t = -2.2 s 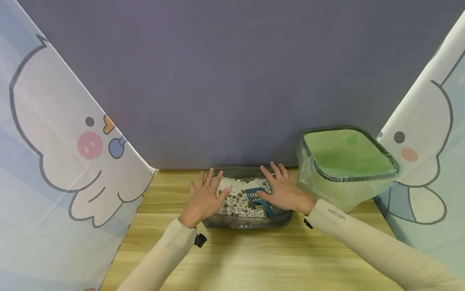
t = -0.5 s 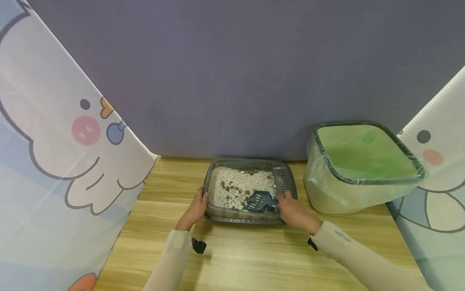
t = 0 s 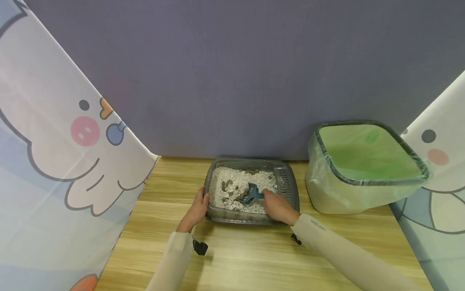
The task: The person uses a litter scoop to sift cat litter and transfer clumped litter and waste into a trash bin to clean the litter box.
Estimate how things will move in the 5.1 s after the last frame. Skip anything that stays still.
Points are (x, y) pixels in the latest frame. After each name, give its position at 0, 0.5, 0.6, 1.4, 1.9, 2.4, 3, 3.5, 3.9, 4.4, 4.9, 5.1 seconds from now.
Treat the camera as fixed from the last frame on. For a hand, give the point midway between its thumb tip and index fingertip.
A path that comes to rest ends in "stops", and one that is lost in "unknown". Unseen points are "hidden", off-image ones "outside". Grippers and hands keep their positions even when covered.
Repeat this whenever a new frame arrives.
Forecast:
blue slotted litter scoop: (253, 194) (249, 188) (249, 185) (249, 175) (251, 174) (247, 178) (252, 172) (269, 150) (330, 133) (378, 142) (382, 138) (372, 136)
right hand: (262, 203) (262, 198) (263, 197) (269, 191) (271, 190) (270, 190) (274, 185) (298, 165) (368, 148) (421, 155) (426, 157) (412, 161)

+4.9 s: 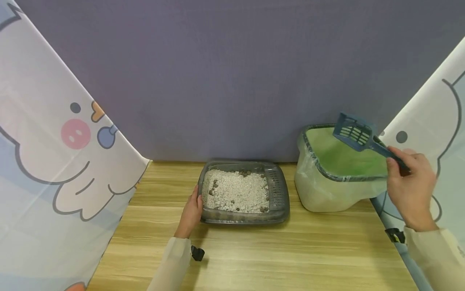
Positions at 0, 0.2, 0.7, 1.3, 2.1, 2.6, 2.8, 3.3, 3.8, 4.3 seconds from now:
blue slotted litter scoop: (361, 137) (353, 135) (286, 167) (259, 199) (236, 202) (233, 199) (231, 198) (232, 186) (241, 176) (242, 173)
right hand: (399, 153) (387, 156) (315, 180) (272, 200) (245, 208) (241, 204) (242, 203) (251, 198) (264, 193) (265, 190)

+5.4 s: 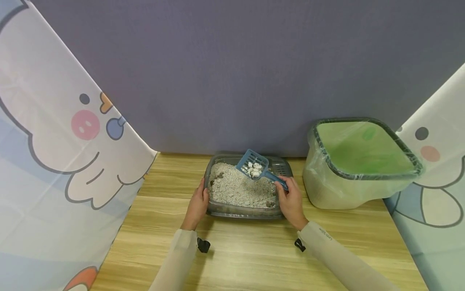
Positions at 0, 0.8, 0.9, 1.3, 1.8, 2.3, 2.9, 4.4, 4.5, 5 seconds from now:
blue slotted litter scoop: (258, 168) (272, 150) (280, 146) (360, 124) (377, 136) (385, 134) (301, 165) (254, 199) (251, 199) (235, 198)
right hand: (278, 182) (300, 168) (312, 162) (391, 148) (415, 158) (422, 161) (337, 188) (268, 201) (265, 202) (247, 203)

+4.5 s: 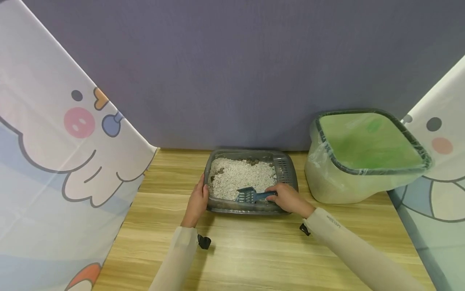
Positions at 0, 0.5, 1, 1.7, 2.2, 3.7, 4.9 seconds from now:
blue slotted litter scoop: (251, 196) (236, 195) (232, 192) (237, 173) (244, 164) (241, 173) (246, 170)
right hand: (266, 198) (248, 199) (244, 195) (257, 184) (265, 180) (264, 184) (268, 181)

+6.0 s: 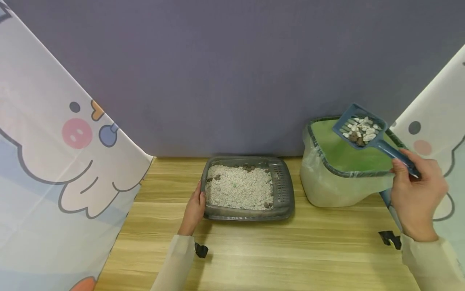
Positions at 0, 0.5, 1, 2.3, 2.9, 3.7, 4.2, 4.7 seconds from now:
blue slotted litter scoop: (368, 133) (382, 133) (349, 136) (242, 189) (239, 182) (222, 180) (222, 186) (230, 179)
right hand: (408, 155) (430, 155) (387, 163) (255, 197) (252, 185) (236, 183) (238, 188) (250, 187)

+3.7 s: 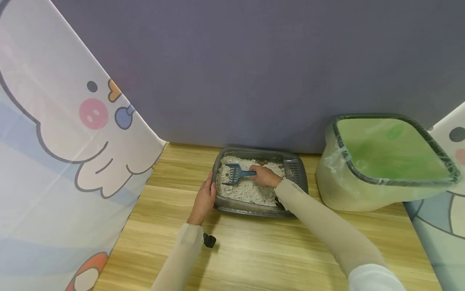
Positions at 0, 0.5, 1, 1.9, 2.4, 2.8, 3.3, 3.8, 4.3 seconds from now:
blue slotted litter scoop: (235, 174) (234, 180) (243, 174) (251, 167) (255, 167) (258, 164) (273, 152) (285, 142) (389, 120)
right hand: (249, 178) (250, 183) (263, 183) (273, 182) (276, 182) (279, 180) (301, 168) (319, 159) (431, 145)

